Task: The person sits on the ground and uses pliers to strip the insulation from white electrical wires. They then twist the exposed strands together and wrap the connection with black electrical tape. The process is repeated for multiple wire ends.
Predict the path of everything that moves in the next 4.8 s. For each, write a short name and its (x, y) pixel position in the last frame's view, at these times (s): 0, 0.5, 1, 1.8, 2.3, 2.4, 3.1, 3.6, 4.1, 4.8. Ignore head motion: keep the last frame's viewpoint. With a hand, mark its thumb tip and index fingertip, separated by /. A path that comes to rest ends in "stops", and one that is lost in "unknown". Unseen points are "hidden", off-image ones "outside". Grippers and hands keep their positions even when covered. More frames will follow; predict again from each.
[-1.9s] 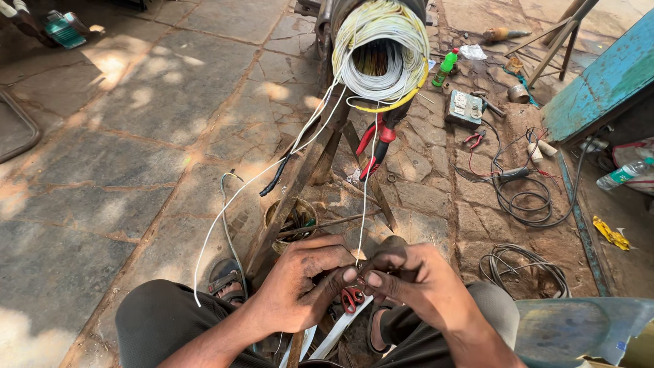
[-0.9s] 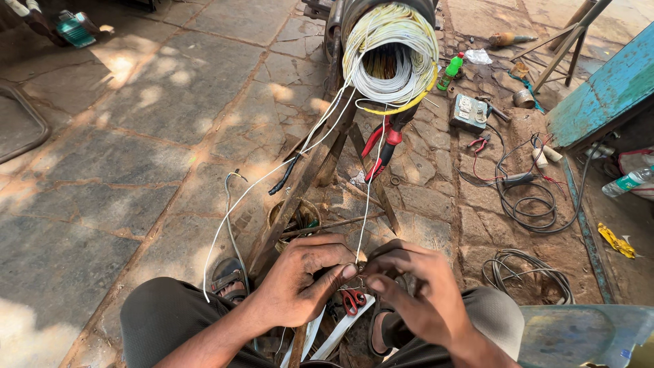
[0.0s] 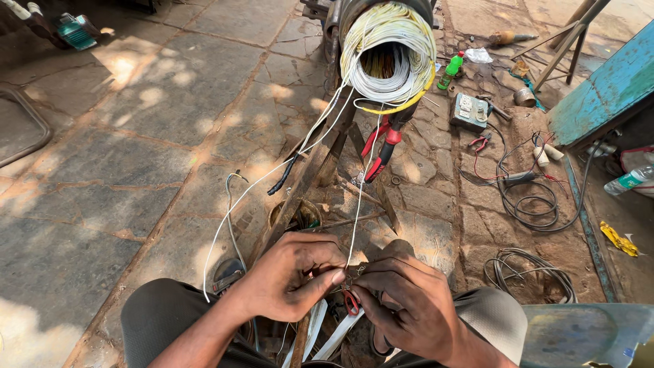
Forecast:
red and black pliers: (381, 148) (381, 148) (381, 148) (381, 148) (482, 212) (456, 261) (406, 340) (451, 321) (463, 318) (464, 321)
short white lead wire: (362, 189) (384, 153) stops
left hand: (336, 280)/(334, 278) (338, 269)/(347, 255) (361, 286)/(372, 269) (359, 283)/(379, 259) (369, 290)/(403, 261) (373, 293)/(405, 262) (357, 275)/(386, 267) (351, 271)/(385, 259) (361, 274)/(388, 264) (367, 279)/(390, 263)
right hand: (360, 293)/(364, 278) (368, 300)/(375, 289) (410, 295)/(395, 320) (372, 168)/(392, 155) (450, 275)/(481, 225) (442, 324)/(450, 266) outside/(412, 344) outside/(468, 327) (486, 366)/(485, 323) outside/(480, 318)

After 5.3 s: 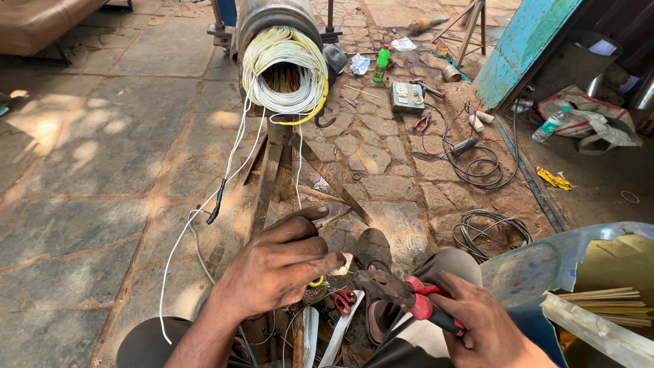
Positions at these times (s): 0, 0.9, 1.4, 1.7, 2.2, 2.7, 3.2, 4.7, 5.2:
red and black pliers: (413, 298) (435, 280) (419, 281) (388, 285) (388, 285) (389, 285) (388, 283) (397, 240) (406, 229)
left hand: (321, 281)/(342, 259) (324, 270)/(337, 257) (331, 257)/(342, 251) (340, 257)/(349, 235) (340, 271)/(351, 226) (340, 270)/(349, 240) (348, 261)/(350, 237) (341, 262)/(348, 261) (313, 267)/(340, 254)
right hand: (452, 333)/(421, 296) (457, 301)/(460, 278) (443, 314)/(424, 267) (400, 330)/(381, 281) (406, 334)/(376, 279) (406, 335)/(377, 278) (401, 347)/(375, 286) (374, 251)/(384, 227) (396, 219)/(409, 208)

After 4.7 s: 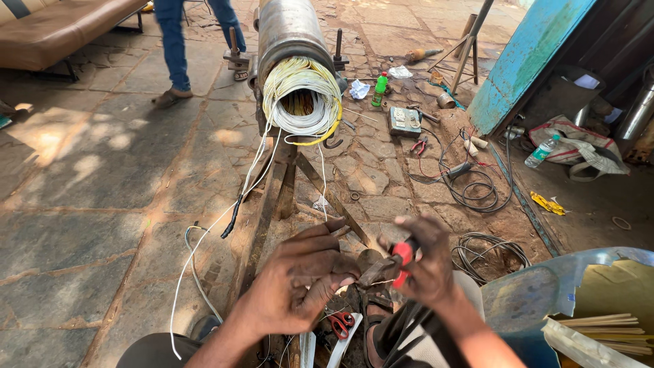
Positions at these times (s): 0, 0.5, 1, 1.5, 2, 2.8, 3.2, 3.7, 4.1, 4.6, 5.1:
red and black pliers: (401, 259) (409, 248) (403, 252) (385, 277) (376, 286) (400, 238) (403, 239) (405, 246) (383, 278) (388, 282) (397, 305)
left hand: (350, 278)/(357, 277) (322, 283)/(349, 270) (346, 271)/(356, 262) (346, 271)/(356, 245) (351, 263)/(360, 241) (317, 279)/(363, 256) (323, 279)/(359, 259) (323, 282)/(365, 260) (346, 273)/(362, 237) (340, 277)/(361, 242) (363, 317)/(352, 288)
right hand: (378, 269)/(388, 246) (399, 239)/(412, 228) (399, 262)/(390, 233) (376, 288)/(374, 263) (370, 312)/(360, 280) (376, 227)/(389, 220) (382, 237)/(389, 219) (381, 244)/(395, 224) (379, 284)/(381, 255) (382, 304)/(370, 270) (402, 321)/(387, 297)

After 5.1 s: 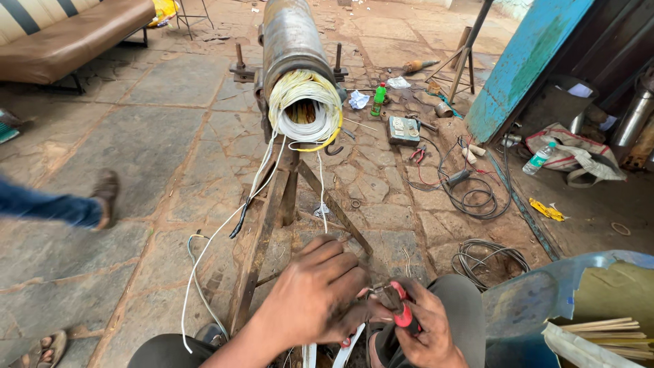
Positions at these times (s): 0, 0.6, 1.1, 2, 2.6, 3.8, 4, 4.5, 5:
red and black pliers: (399, 307) (403, 302) (392, 300) (375, 195) (341, 176) (322, 173) stops
white wires with black taped joint: (249, 199) (249, 199) (249, 199) (249, 199) (249, 199) (249, 199) (250, 195) (254, 200) (304, 205)
long white lead wire: (217, 232) (217, 232) (217, 232) (217, 232) (217, 232) (226, 197) (310, 227) (306, 226) (198, 206)
left hand: (365, 315)/(355, 286) (335, 284)/(352, 267) (353, 297)/(351, 278) (331, 330)/(376, 300) (349, 325)/(358, 308) (199, 207)/(224, 213) (249, 224)/(248, 219) (253, 245)/(250, 229) (314, 252)/(308, 237)
right hand: (403, 323)/(388, 299) (404, 332)/(394, 283) (388, 315)/(380, 294) (363, 224)/(362, 191) (323, 186)/(327, 168) (329, 226)/(328, 198) (323, 227)/(331, 189) (320, 223)/(310, 216) (318, 220)/(317, 217)

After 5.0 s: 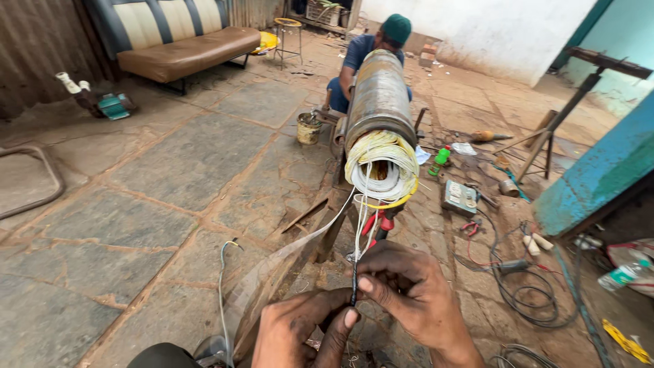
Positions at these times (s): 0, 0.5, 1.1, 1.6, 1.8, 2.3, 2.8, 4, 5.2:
white wires with black taped joint: (356, 262) (349, 264) (345, 270) (347, 267) stops
left hand: (352, 315)/(349, 295) (347, 306)/(347, 292) (341, 306)/(335, 291) (339, 288)/(332, 282) (337, 295)/(331, 282) (337, 299)/(334, 279) (337, 304)/(335, 279) (343, 287)/(349, 284) (345, 288)/(339, 282)
right hand: (365, 281)/(363, 277) (356, 291)/(348, 282) (355, 291)/(356, 283) (354, 282)/(359, 271) (352, 287)/(358, 274) (353, 279)/(363, 266) (349, 279)/(361, 273) (363, 276)/(361, 269) (360, 281)/(360, 270)

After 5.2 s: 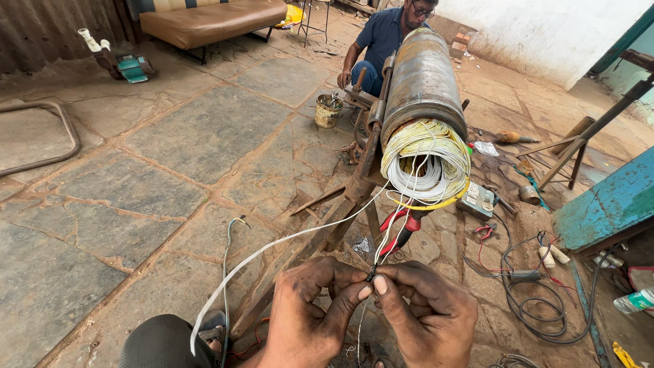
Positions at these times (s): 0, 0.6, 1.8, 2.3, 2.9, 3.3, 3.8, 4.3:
left hand: (367, 290)/(361, 282) (366, 285)/(360, 276) (371, 297)/(377, 293) (369, 283)/(356, 274) (382, 271)/(374, 273) (372, 284)/(366, 285) (369, 346)/(356, 328) (369, 283)/(366, 276)
right hand: (384, 284)/(384, 272) (376, 275)/(380, 265) (384, 270)/(372, 271) (394, 289)/(368, 282) (395, 300)/(380, 333) (389, 293)/(370, 307) (367, 295)/(371, 284) (392, 300)/(390, 334)

